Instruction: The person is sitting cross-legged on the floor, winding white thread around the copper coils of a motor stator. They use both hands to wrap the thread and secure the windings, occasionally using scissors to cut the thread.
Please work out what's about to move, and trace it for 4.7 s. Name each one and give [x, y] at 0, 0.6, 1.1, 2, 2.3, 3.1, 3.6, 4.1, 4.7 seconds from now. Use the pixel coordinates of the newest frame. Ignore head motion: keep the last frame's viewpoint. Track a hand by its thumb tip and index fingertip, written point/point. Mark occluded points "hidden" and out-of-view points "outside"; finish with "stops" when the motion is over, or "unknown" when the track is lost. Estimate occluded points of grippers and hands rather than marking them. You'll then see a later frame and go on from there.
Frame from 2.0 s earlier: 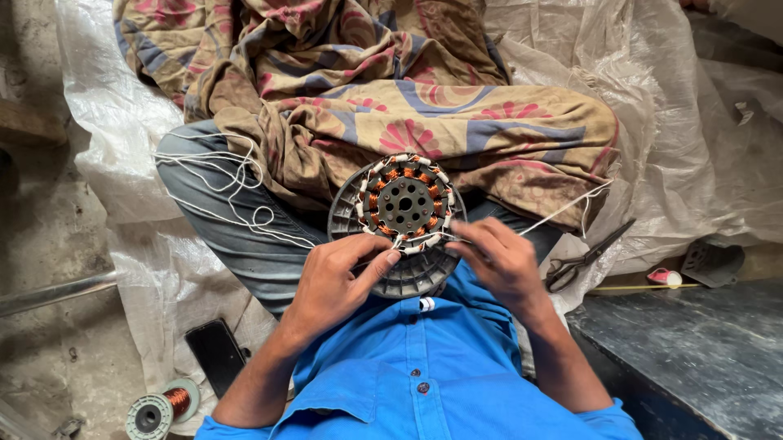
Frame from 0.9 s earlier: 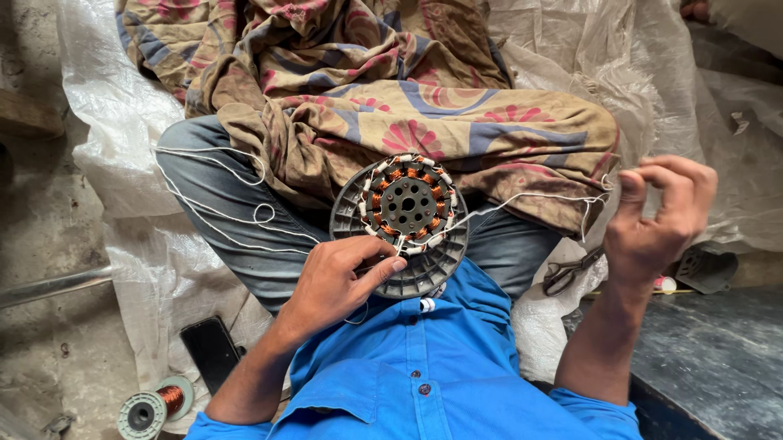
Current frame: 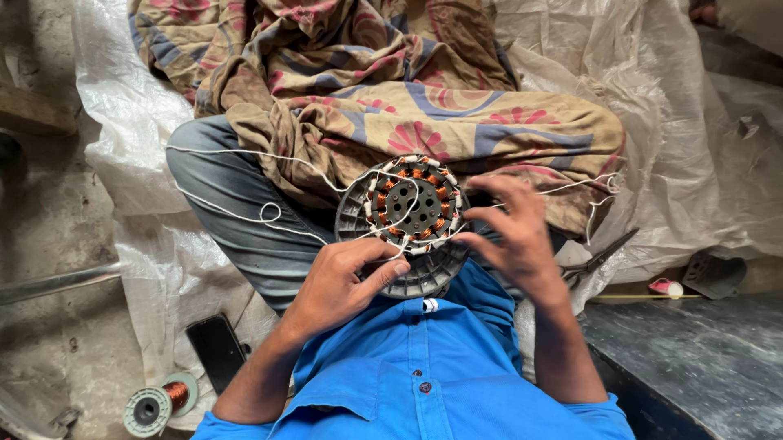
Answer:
motor stator with copper coils: [412, 204] [412, 203] [410, 200] [413, 202] [412, 202] [410, 178] [416, 205] [413, 194] [409, 189]
white thread: [391, 222] [470, 221] [570, 201] [555, 189] [552, 192] [588, 183] [558, 195] [546, 184] [548, 178]
large grey ribbed plastic spool: [418, 273] [417, 273] [415, 269] [422, 267] [356, 207] [356, 207] [356, 207] [413, 263] [413, 259]
left hand: [404, 268]/[399, 259] [404, 265]/[399, 257] [400, 267]/[389, 261] [398, 268]/[402, 269] [401, 248]/[430, 234] [519, 228]/[559, 210] [445, 103]/[422, 96] [399, 263]/[397, 227] [397, 245]/[411, 223]
right hand: [460, 241]/[471, 217] [484, 233]/[502, 202] unknown

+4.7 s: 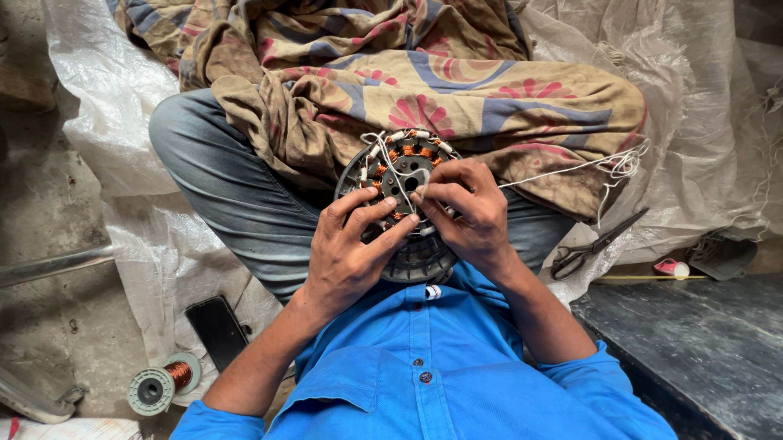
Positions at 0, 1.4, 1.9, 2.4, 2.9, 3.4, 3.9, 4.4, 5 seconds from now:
white thread: [563, 171] hidden [582, 177] [570, 199] [591, 206] [451, 300] [521, 250] [523, 247] [532, 249]
left hand: [398, 239]/[412, 218] [407, 250]/[413, 223] [406, 248]/[413, 221] [408, 249]/[415, 222] [408, 249]/[415, 221] [407, 248]/[415, 220] [395, 245]/[401, 216] [387, 204]/[363, 156] [382, 195]/[362, 149]

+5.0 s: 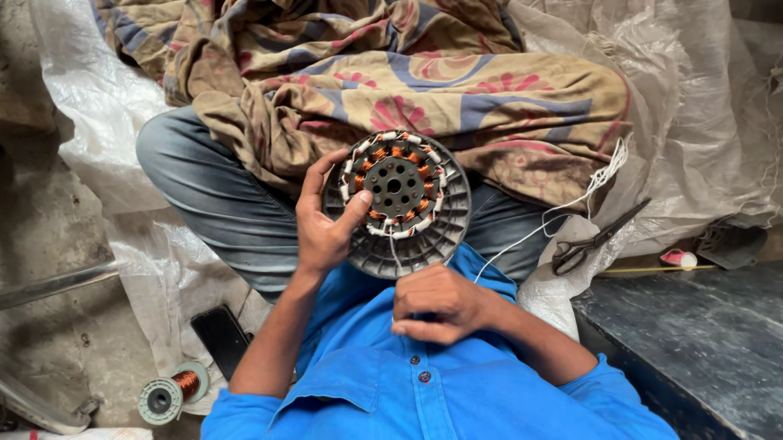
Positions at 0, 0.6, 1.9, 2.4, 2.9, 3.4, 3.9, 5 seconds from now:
white thread: [520, 241] [514, 245] [407, 212] [596, 188] [257, 110] [269, 130] [274, 174] [233, 139]
left hand: [368, 195]/[346, 151] [387, 231]/[390, 205] [321, 215]/[329, 212] [367, 221]/[364, 195] [134, 117]/[58, 66] [82, 127]/[75, 123] [249, 169]/[255, 165] [380, 183]/[369, 117]
right hand: [396, 329]/[405, 322] [436, 370]/[432, 365] [459, 223]/[469, 209] [391, 210]/[400, 197] [499, 135]/[506, 129] [504, 139]/[510, 130] [454, 177]/[460, 166] [439, 190]/[444, 174]

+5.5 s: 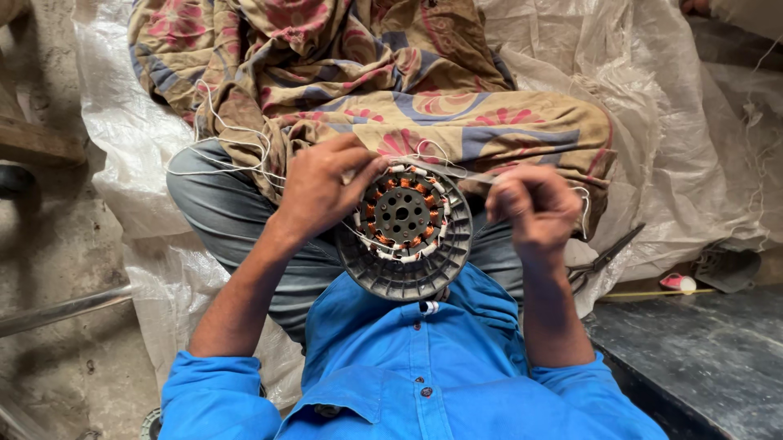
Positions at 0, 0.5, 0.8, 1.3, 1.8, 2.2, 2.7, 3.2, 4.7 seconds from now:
motor stator with copper coils: [401, 213] [401, 213] [404, 211] [411, 209] [417, 210] [417, 210] [416, 209] [414, 210] [406, 214]
white thread: [257, 159] [322, 194] [262, 153] [272, 155] [279, 152] [279, 152] [279, 151] [278, 151] [269, 157]
left hand: [384, 168]/[375, 164] [287, 107]/[287, 71] [390, 198]/[412, 179] [400, 202]/[407, 186] [411, 207]/[408, 195] [411, 197]/[411, 186] [413, 207]/[414, 193] [430, 195]/[409, 192] [423, 205]/[435, 138]
right hand: [504, 181]/[501, 179] [575, 113]/[571, 107] [471, 142]/[473, 136] [431, 164]/[434, 157] [433, 163]/[434, 157] [434, 163]/[434, 156] [435, 163]/[435, 157] [436, 163]/[436, 157] [426, 162]/[428, 151]

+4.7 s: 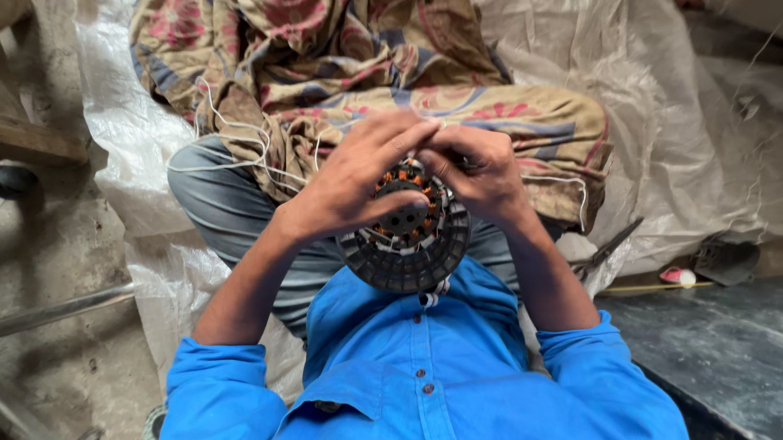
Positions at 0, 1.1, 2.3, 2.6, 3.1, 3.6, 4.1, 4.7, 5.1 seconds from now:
white thread: [262, 149] [277, 146] [277, 156] [278, 151] [279, 148] [270, 149] [272, 149] [275, 151] [281, 149]
left hand: [418, 195]/[429, 127] [376, 245]/[381, 232] [405, 289]/[393, 258] [402, 282]/[406, 271] [405, 269]/[402, 274] [383, 249]/[368, 256] [382, 245]/[371, 239] [396, 256]/[395, 243] [421, 294]/[420, 278]
right hand: [421, 153]/[423, 141] [437, 228]/[440, 214] [429, 273]/[424, 261] [428, 271]/[431, 255] [441, 228]/[447, 222] [421, 203]/[429, 198] [412, 198]/[417, 192] [407, 220]/[410, 199] [396, 372]/[373, 372]

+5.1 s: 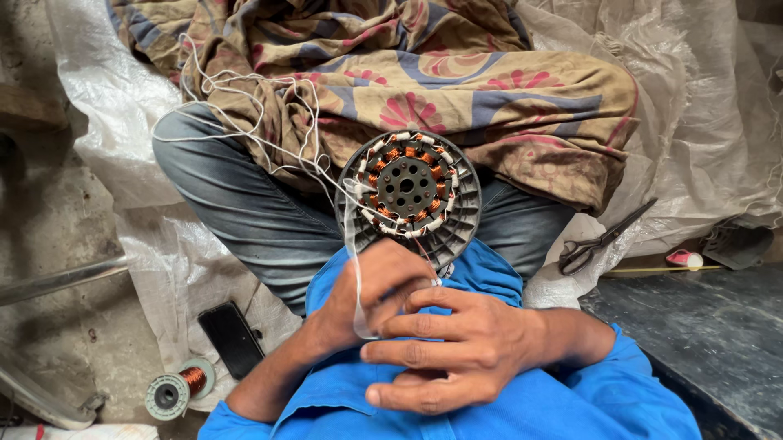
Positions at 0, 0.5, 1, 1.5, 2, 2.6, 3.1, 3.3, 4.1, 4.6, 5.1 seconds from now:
white thread: [275, 130] [276, 130] [283, 134] [489, 200] [293, 150] [309, 178] [518, 197] [438, 215] [444, 214] [488, 197] hidden
left hand: [425, 290]/[425, 274] [403, 319]/[411, 316] [383, 240]/[397, 252] [370, 232]/[376, 219] [392, 224]/[402, 197] [397, 225]/[399, 202] [373, 220]/[375, 200] [396, 226]/[401, 207] [399, 222]/[401, 201] [400, 219]/[400, 198] [390, 221]/[392, 199]
right hand: [399, 379]/[375, 382] [459, 287]/[450, 268] [474, 220]/[493, 194] [687, 162]/[686, 156] [466, 225]/[474, 215] [474, 230]/[493, 189] [767, 140]/outside [471, 229]/[483, 199] [474, 212]/[485, 202] [507, 197]/[520, 168] unknown

